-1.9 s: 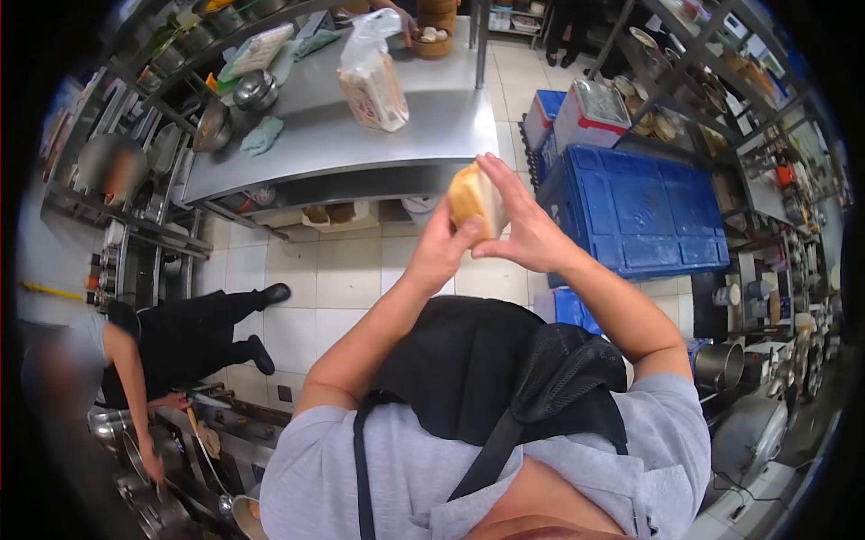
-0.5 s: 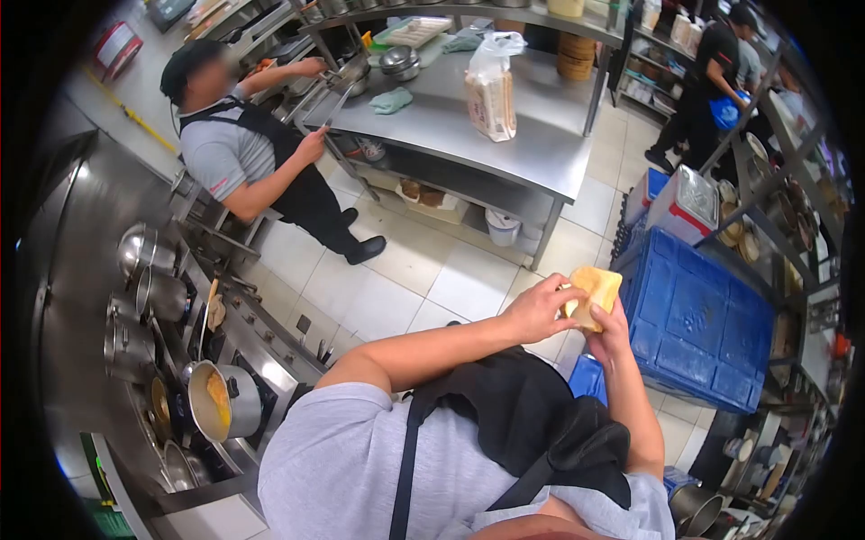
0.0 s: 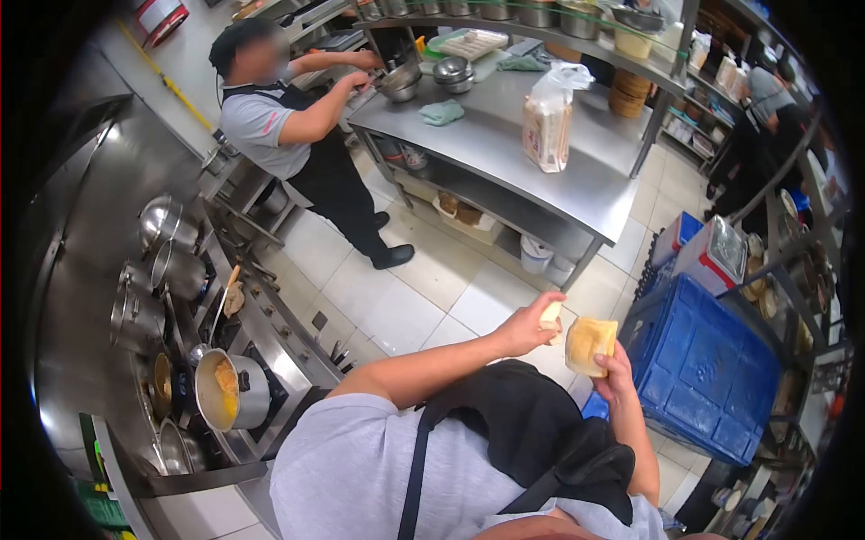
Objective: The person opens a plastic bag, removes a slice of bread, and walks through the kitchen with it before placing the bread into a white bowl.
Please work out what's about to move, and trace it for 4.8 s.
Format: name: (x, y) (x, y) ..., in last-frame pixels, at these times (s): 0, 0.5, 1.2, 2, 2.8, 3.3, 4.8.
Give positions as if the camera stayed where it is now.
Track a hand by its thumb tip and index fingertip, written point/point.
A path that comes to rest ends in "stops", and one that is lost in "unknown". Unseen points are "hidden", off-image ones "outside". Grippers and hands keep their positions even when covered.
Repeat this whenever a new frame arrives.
slices of white bread: (589, 346) (577, 338) (548, 293) (598, 325) (687, 323) (698, 241) (401, 83)
small piece of bread: (550, 316) (453, 232) (325, 120) (530, 96) hidden hidden hidden
left hand: (554, 330)/(562, 300) (454, 240)/(459, 217) (304, 122)/(305, 117) (521, 97)/(516, 82) (676, 226)/(675, 226) (692, 243)/(684, 227) (379, 81)/(402, 72)
right hand: (599, 358)/(593, 328) (585, 345)/(583, 322) (552, 300)/(555, 279) (598, 333)/(607, 315) (687, 331)/(692, 316) (700, 247)/(701, 234) (418, 67)/(420, 68)

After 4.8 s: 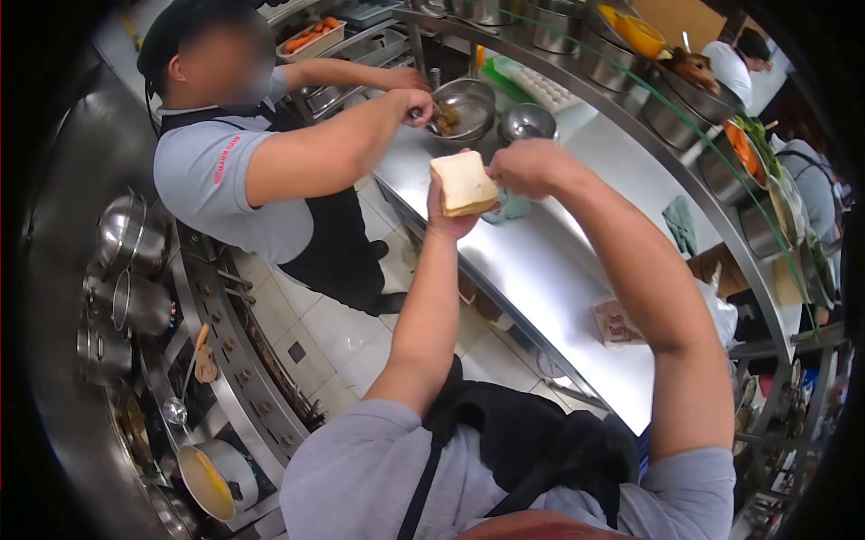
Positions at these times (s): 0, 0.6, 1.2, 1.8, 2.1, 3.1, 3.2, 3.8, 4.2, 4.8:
slices of white bread: (464, 184) (459, 173) (498, 248) (571, 420) (611, 451) (623, 434) (621, 427) (618, 397) (628, 395) (656, 424)
left hand: (426, 173)/(468, 152) (424, 156)/(467, 146) (467, 225)/(515, 222) (575, 406)/(589, 404) (619, 464)/(618, 446) (632, 449)/(630, 432) (630, 441)/(630, 424) (630, 408)/(630, 402) (637, 403)/(635, 402) (664, 431)/(658, 429)
right hand: (509, 179)/(509, 176) (492, 198)/(489, 201) (572, 310)/(570, 281) (566, 539)/outside (559, 537)/(558, 532) (590, 534)/(588, 530) (590, 525)/(589, 522) (642, 495)/(641, 490) (602, 511)/(600, 508) (584, 520)/(583, 516)

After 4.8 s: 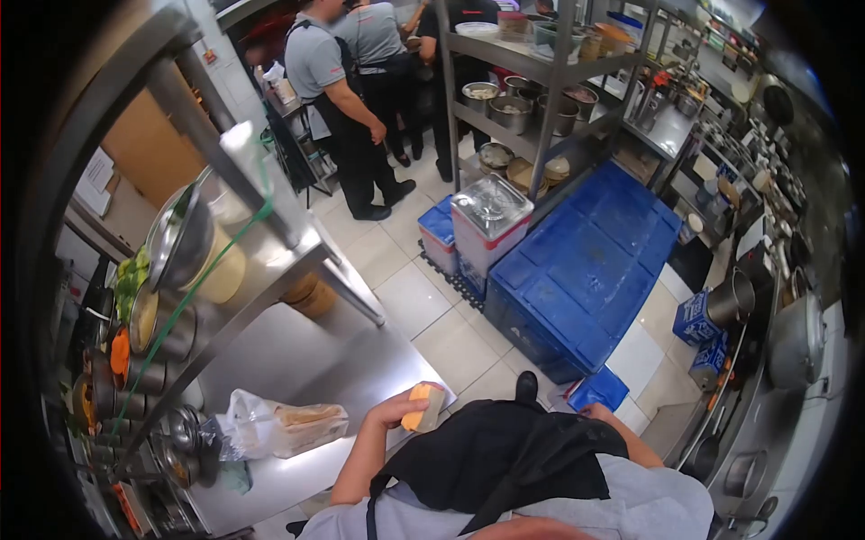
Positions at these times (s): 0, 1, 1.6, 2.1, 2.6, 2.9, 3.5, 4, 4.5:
slices of white bread: (423, 406) (510, 334) (479, 353) (504, 338) (517, 335) (527, 334) (548, 346) (518, 386) (515, 395)
left hand: (430, 402)/(440, 390) (527, 324)/(516, 324) (495, 340)/(482, 348) (524, 332)/(507, 331) (537, 332)/(519, 325) (546, 333)/(530, 325) (568, 348)/(554, 338) (536, 387)/(533, 377) (531, 399)/(532, 388)
right hand: (580, 417)/(577, 414) (627, 358)/(622, 360) (620, 354)/(618, 356) (620, 369)/(618, 374) (622, 376)/(614, 377) (624, 384)/(617, 386) (628, 406)/(623, 408) (613, 448)/(610, 445) (615, 463)/(613, 447)

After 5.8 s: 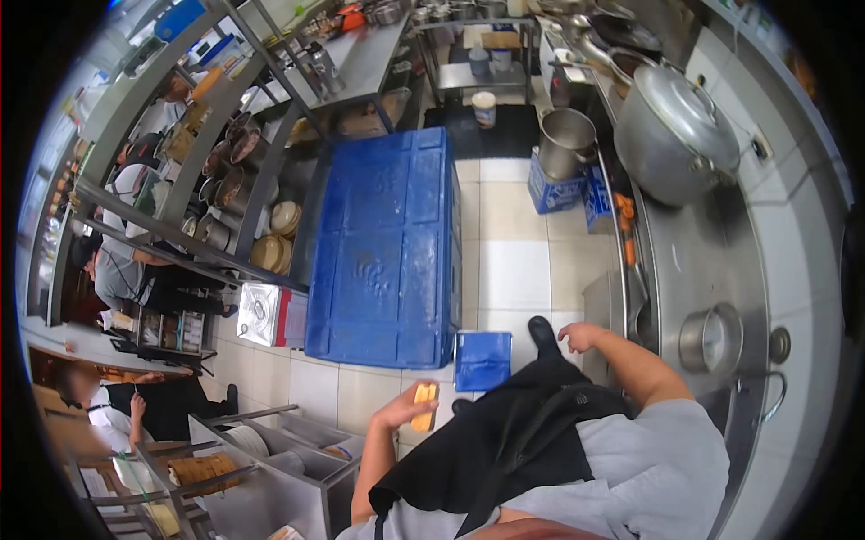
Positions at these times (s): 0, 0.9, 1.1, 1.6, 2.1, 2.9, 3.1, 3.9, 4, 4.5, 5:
slices of white bread: (424, 406) (493, 271) (474, 232) (431, 137) (436, 5) (391, 4) (377, 12) (375, 36) (374, 33) (372, 35) (403, 52)
left hand: (437, 405)/(435, 385) (501, 256)/(491, 257) (487, 216)/(475, 223) (439, 124)/(431, 128) outside/(418, 7) (396, 2)/(384, 7) (378, 9)/(370, 14) (377, 33)/(368, 40) (376, 29)/(369, 38) (374, 31)/(367, 40) (403, 47)/(396, 59)
right hand: (573, 342)/(560, 339) (659, 170)/(640, 167) (623, 109)/(602, 110) (482, 85)/(478, 88) (451, 17)/(437, 32) (398, 1)/(393, 4) outside outside outside outside outside

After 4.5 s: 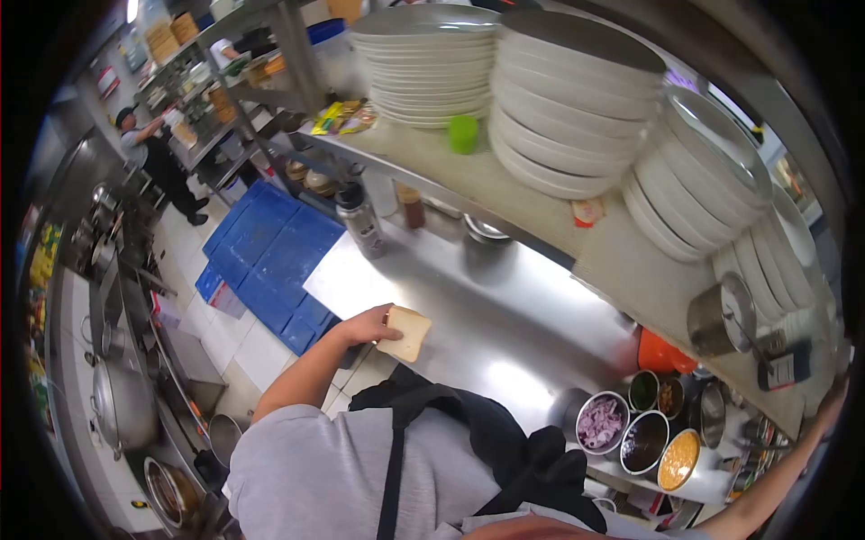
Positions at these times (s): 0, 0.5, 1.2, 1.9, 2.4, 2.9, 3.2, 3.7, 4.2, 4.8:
slices of white bread: (404, 333) (282, 336) (171, 350) (132, 289) (111, 242) (122, 242) (134, 206) (143, 151) (160, 124) (165, 123)
white bowl: hidden (648, 400) (216, 289) (176, 221) (192, 272) (163, 194) (151, 161) (176, 141) (192, 137) (187, 146)
left hand: (399, 338)/(404, 320) (278, 339)/(285, 323) (163, 344)/(166, 343) (126, 277)/(131, 278) (111, 228)/(115, 230) (126, 234)/(128, 236) (139, 197)/(140, 198) (147, 143)/(149, 142) (164, 113)/(168, 110) (170, 114)/(171, 114)

